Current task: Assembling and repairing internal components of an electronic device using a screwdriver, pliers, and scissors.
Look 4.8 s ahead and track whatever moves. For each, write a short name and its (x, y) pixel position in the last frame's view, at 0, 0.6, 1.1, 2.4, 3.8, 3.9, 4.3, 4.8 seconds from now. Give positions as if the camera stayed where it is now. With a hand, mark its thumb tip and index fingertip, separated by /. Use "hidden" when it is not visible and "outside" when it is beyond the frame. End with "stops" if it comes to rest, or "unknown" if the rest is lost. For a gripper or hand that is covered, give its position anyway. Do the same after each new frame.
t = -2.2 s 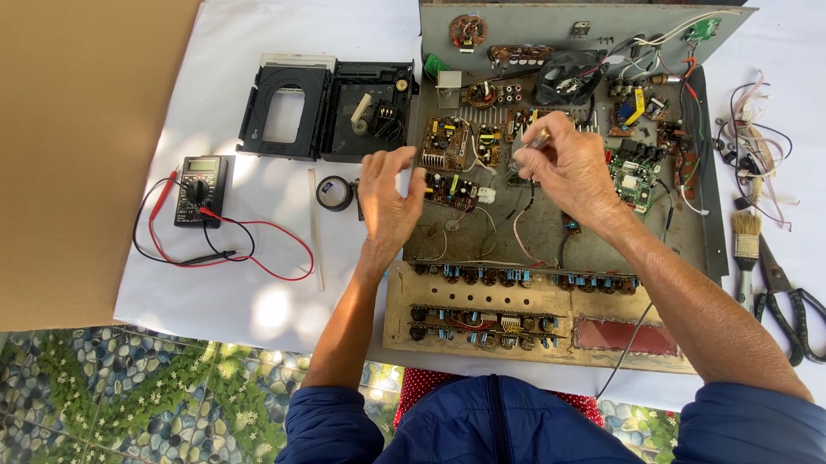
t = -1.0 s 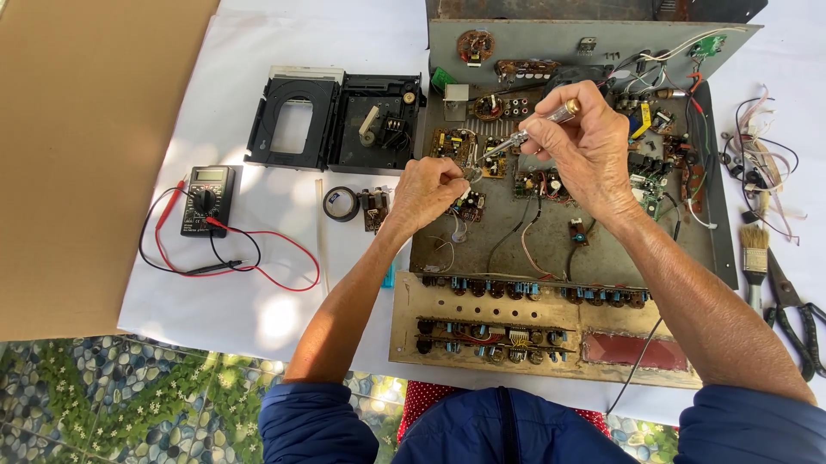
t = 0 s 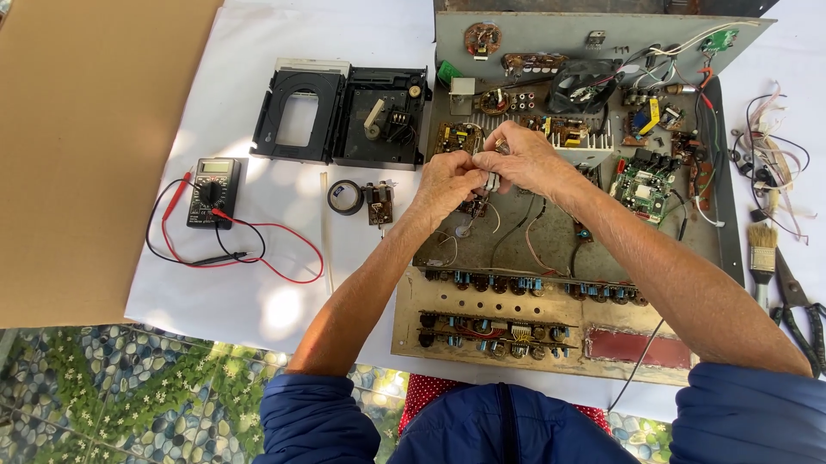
clear-handled screwdriver with brass cap: (498, 157) (508, 164) hidden (571, 188) (556, 158) (560, 159) stops
white wire connector block: (489, 182) hidden hidden hidden (513, 197) stops
thin white wire: (496, 217) hidden hidden hidden (485, 238) stops
left hand: (489, 173)/(488, 174) (480, 207)/(486, 189) (476, 236)/(481, 238) (488, 210)/(494, 214) (501, 199)/(500, 190) (508, 201)/(499, 190) (501, 203)/(503, 188) (504, 205)/(508, 191)
right hand: (474, 167)/(486, 157) (488, 190)/(495, 157) (502, 205)/(495, 175) (504, 206)/(502, 188) (551, 154)/(552, 158) (555, 153)/(555, 157) (555, 157)/(558, 156) (571, 149)/(570, 148)

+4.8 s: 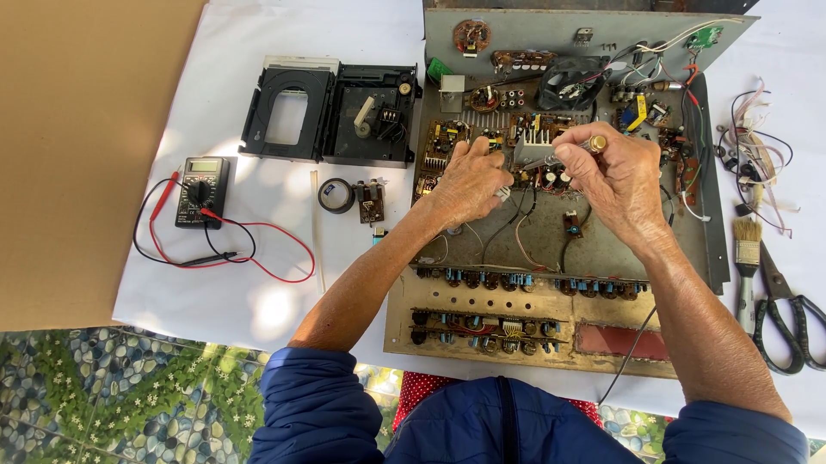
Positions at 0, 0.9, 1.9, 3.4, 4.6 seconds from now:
clear-handled screwdriver with brass cap: (555, 157) (549, 163) (502, 143) (519, 172) (583, 187)
white wire connector block: (502, 193) (490, 164) (488, 164) (500, 187) (503, 193)
thin white wire: (475, 235) (480, 226) (481, 223) (487, 221) (488, 228)
left hand: (495, 203)/(499, 188) (496, 175)/(488, 159) (497, 172)/(481, 154) (491, 198)/(490, 184) (491, 191)/(487, 191)
right hand: (560, 146)/(559, 145) (557, 165)/(555, 158) (489, 163)/(502, 157) (514, 186)/(509, 165) (500, 204)/(524, 179)

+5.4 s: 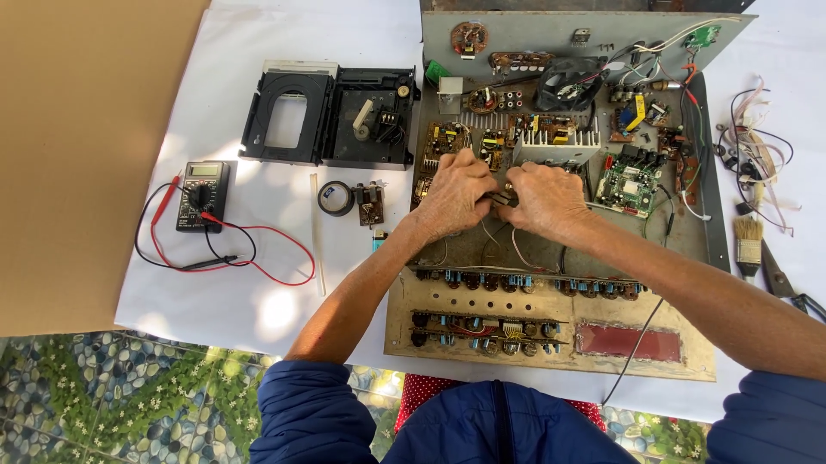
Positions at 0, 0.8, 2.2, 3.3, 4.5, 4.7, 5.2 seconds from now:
clear-handled screwdriver with brass cap: (587, 204) (590, 216) (598, 194) (548, 201) (554, 235) (541, 231) (566, 207)
thin white wire: (489, 232) (491, 230) (491, 239) hidden (481, 218) (480, 216) (495, 242)
left hand: (489, 200)/(492, 195) (501, 205)/(501, 191) (513, 210)/(503, 208) (518, 203)/(524, 204) (461, 206)/(476, 210) (455, 209)/(470, 212) (489, 234)/(495, 226)
right hand: (500, 212)/(517, 185) (531, 236)/(523, 220) (521, 224)/(527, 208) (537, 210)/(548, 200) (494, 255)/(507, 232) (500, 249)/(501, 230) (534, 231)/(532, 228)

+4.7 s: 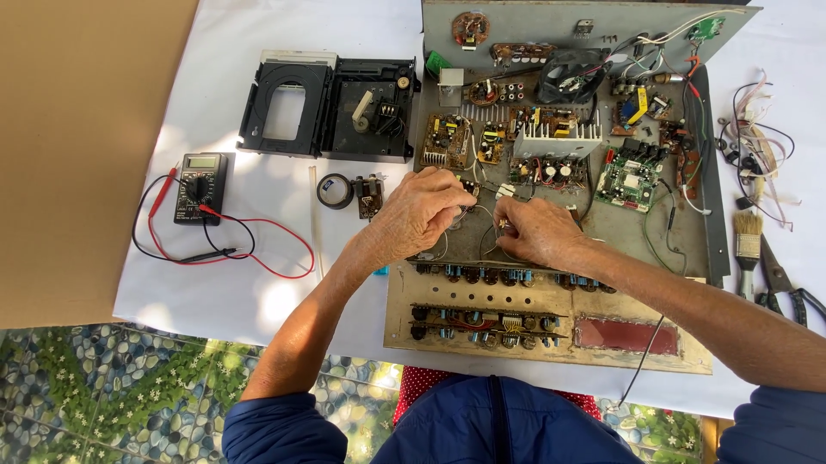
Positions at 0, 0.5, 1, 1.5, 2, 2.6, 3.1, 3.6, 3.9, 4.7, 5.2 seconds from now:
clear-handled screwdriver with brass cap: (542, 226) (568, 201) (556, 199) (521, 184) (523, 159) (541, 170) (554, 186) (554, 191) (559, 196) stops
thin white wire: (481, 210) (496, 236) (494, 211) (489, 209) (487, 193) (479, 191) (485, 190) (493, 203) stops
left hand: (457, 203)/(472, 206) (490, 228)/(496, 221) (482, 208)/(478, 209) (489, 217)/(491, 216) (495, 209)/(489, 208) (474, 187)/(477, 185) (479, 183)/(485, 189) (487, 197)/(489, 201) (488, 198)/(486, 204) (487, 204)/(488, 211) (484, 195)/(485, 204)
right hand: (500, 244)/(502, 224) (536, 225)/(534, 222) (526, 216)/(526, 211) (492, 186)/(490, 186) (482, 173)/(485, 179) (534, 168)/(526, 158) (585, 191)/(565, 179) (574, 180)/(562, 180) (582, 184)/(567, 187) (576, 183)/(562, 185) (579, 189)/(565, 191)

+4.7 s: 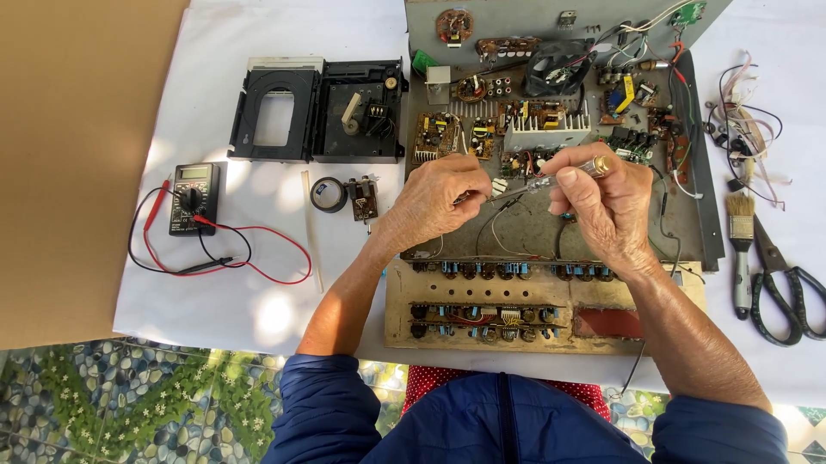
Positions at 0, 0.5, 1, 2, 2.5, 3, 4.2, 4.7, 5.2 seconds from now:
clear-handled screwdriver with brass cap: (545, 182) (548, 187) (541, 188) (539, 196) (542, 198) (732, 219) (730, 274) stops
black-handled scissors: (777, 275) (777, 275) (777, 275) (777, 275) (777, 275) (777, 275) (777, 275) (803, 282) (799, 280)
left hand: (478, 194)/(480, 201) (475, 185)/(477, 194) (479, 195)/(478, 202) (477, 192)/(473, 199) (483, 196)/(481, 203) (466, 192)/(473, 204) (462, 188)/(469, 202) (462, 191)/(469, 202) (460, 184)/(473, 193)
right hand: (565, 167)/(551, 170) (568, 173)/(554, 176) (558, 176)/(548, 178) (554, 183)/(547, 183) (559, 185)/(550, 185) (769, 213)/(740, 205) (736, 276)/(731, 264) (796, 287)/(800, 282) (787, 320)/(818, 290)

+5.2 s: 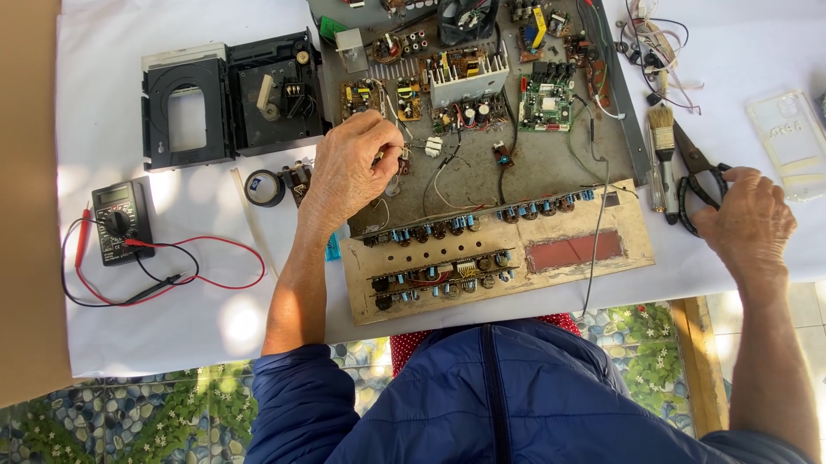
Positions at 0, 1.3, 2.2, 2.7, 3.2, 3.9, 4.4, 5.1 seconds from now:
black-handled scissors: (700, 171) (433, 96) (380, 75) (416, 133) (398, 140) (387, 136) (392, 135) (383, 133)
thin white wire: (409, 147) (398, 133) (392, 125) (390, 119) (385, 126) (383, 124) (381, 120) (376, 121)
left hand: (380, 146)/(392, 152) (395, 129)/(394, 132) (394, 129)/(388, 134) (382, 114)/(384, 117) (388, 118)/(388, 118) (380, 116)/(383, 118) (376, 113)/(380, 115) (372, 117)/(377, 119)
right hand: (711, 214)/(732, 180) (452, 139)/(468, 92) (399, 111)/(402, 61) (439, 165)/(450, 112) (420, 166)/(434, 118) (412, 157)/(424, 116) (402, 159)/(417, 129) (414, 162)/(415, 121)

